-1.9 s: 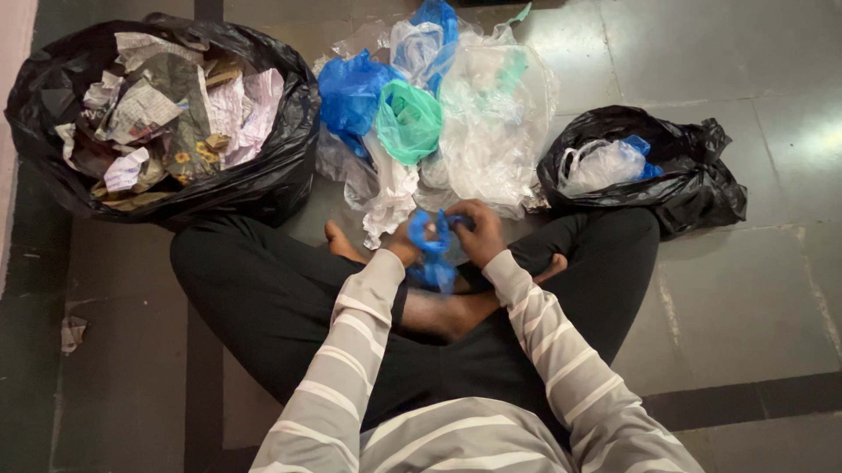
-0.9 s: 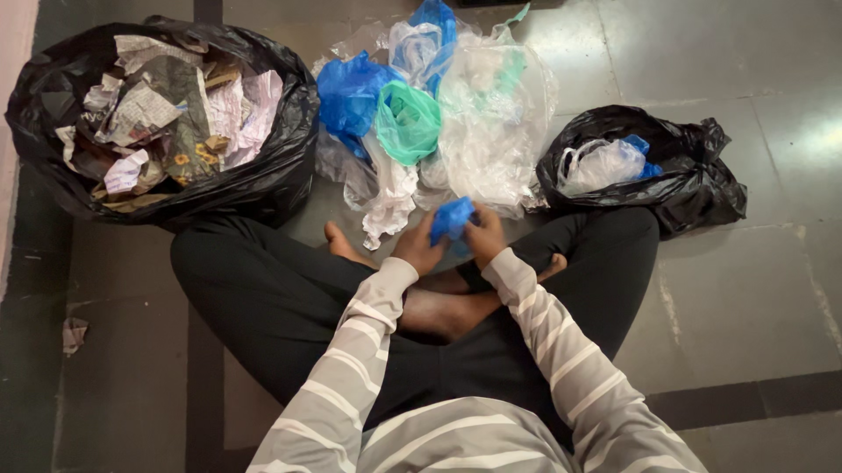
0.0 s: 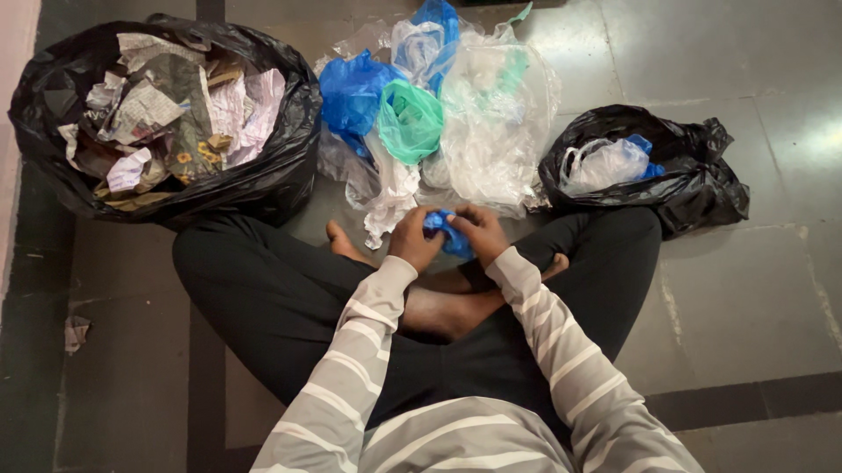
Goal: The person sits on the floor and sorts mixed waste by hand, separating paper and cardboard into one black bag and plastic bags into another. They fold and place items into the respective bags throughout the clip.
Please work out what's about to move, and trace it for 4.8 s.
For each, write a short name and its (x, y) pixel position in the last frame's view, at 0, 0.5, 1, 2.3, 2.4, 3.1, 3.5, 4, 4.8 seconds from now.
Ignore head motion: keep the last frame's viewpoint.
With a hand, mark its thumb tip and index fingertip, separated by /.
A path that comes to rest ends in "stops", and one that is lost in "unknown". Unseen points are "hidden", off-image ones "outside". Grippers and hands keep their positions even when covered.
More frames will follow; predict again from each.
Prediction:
small blue plastic bag: (449, 233) (448, 235) (441, 218) (480, 201) (550, 165) (603, 157) (639, 152) stops
large clear plastic bag: (497, 121) (497, 121) (497, 121) (497, 121) (497, 121) (497, 121) (497, 121) (497, 121) (450, 172)
left hand: (444, 231)/(438, 208) (441, 232)/(440, 194) (439, 226)/(437, 208) (446, 234)/(444, 192) (444, 227)/(436, 190) (442, 226)/(439, 206) (441, 225)/(439, 208) (429, 219)/(426, 204) (415, 215)/(409, 187)
right hand: (451, 219)/(449, 214) (448, 226)/(446, 209) (454, 218)/(447, 214) (479, 204)/(481, 192) (553, 178)/(557, 164) (612, 154)/(635, 161) (638, 134)/(673, 134) (473, 212)/(478, 180) (431, 269)/(421, 259)

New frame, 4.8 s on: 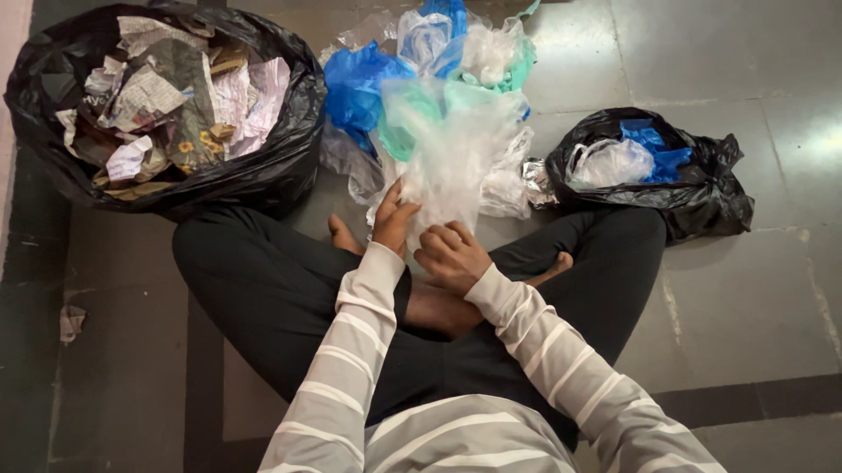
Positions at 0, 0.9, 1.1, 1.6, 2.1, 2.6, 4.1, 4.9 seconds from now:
large clear plastic bag: (454, 164) (457, 190) (452, 206) (411, 198) (432, 219) (429, 226) (428, 213) (631, 139)
left hand: (414, 206)/(409, 178) (451, 217)/(416, 180) (462, 239)/(436, 194) (403, 213)/(394, 194) (422, 222)/(423, 209) (426, 222)/(427, 200) (418, 217)/(408, 192) (416, 194)/(426, 192)
right hand: (429, 263)/(420, 252) (462, 219)/(474, 189) (448, 239)/(461, 194) (427, 243)/(428, 209) (434, 245)/(446, 194) (431, 246)/(443, 203) (428, 243)/(441, 193) (629, 150)/(644, 126)

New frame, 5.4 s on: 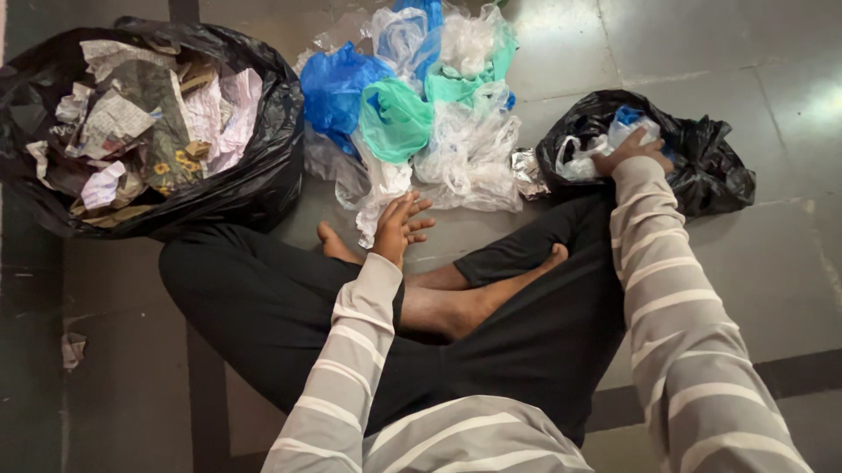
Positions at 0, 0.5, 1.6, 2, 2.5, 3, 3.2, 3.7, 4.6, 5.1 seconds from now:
large clear plastic bag: (634, 134) (638, 142) (646, 106) (634, 114) (604, 107) (638, 129) (645, 129) (650, 102) stops
small black garbage bag: (654, 155) (658, 154) (646, 147) (640, 139) (631, 124) (659, 129) (660, 133) (631, 129) stops
crumpled silver foil: (528, 172) (528, 172) (528, 172) (528, 172) (528, 172) (528, 172) (528, 172) (528, 172) (559, 144) (584, 128)
left hand: (406, 198)/(418, 194) (406, 197)/(418, 193) (406, 195)/(415, 192) (498, 161)/(491, 149) (546, 140)/(523, 147) (538, 102)/(534, 110) (548, 109)/(533, 104) (515, 127)/(500, 107) (378, 192)/(360, 175) (375, 211)/(359, 191)
right hand: (591, 151)/(645, 125) (634, 160)/(659, 131) (630, 118)/(651, 114) (591, 170)/(623, 120) (598, 163)/(595, 137) (641, 150)/(648, 138) (642, 150)/(662, 132) (604, 129)/(615, 119) (543, 168)/(546, 163) (510, 158)/(522, 134)

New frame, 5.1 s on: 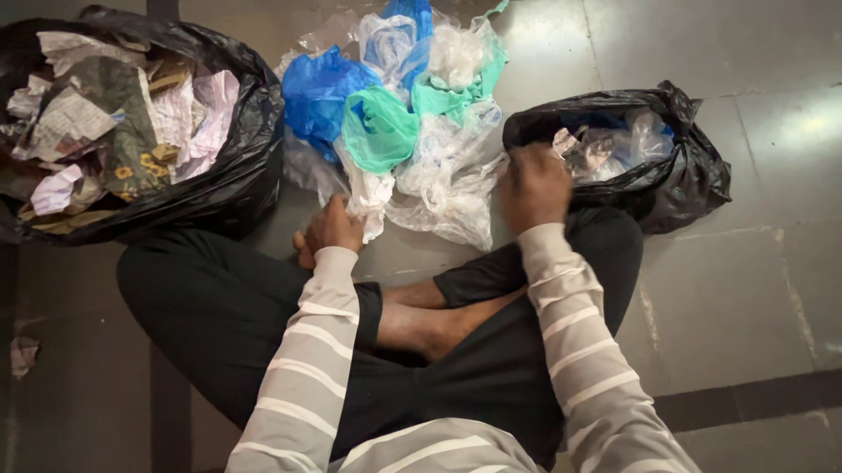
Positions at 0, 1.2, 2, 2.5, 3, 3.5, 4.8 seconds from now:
translucent white plastic bag: (447, 168) (428, 218) (385, 222) (405, 220) (397, 246) (441, 231) (434, 217)
left hand: (359, 218)/(343, 197) (390, 210)/(392, 203) (392, 220)/(394, 209) (328, 205)/(337, 198) (379, 210)/(390, 202) (439, 252)/(430, 218) (417, 229)/(418, 215)
right hand: (501, 174)/(514, 150) (405, 272)/(394, 254) (398, 263)/(411, 219) (467, 212)/(463, 204) (404, 266)/(399, 236) (465, 207)/(446, 214) (420, 244)/(423, 223)

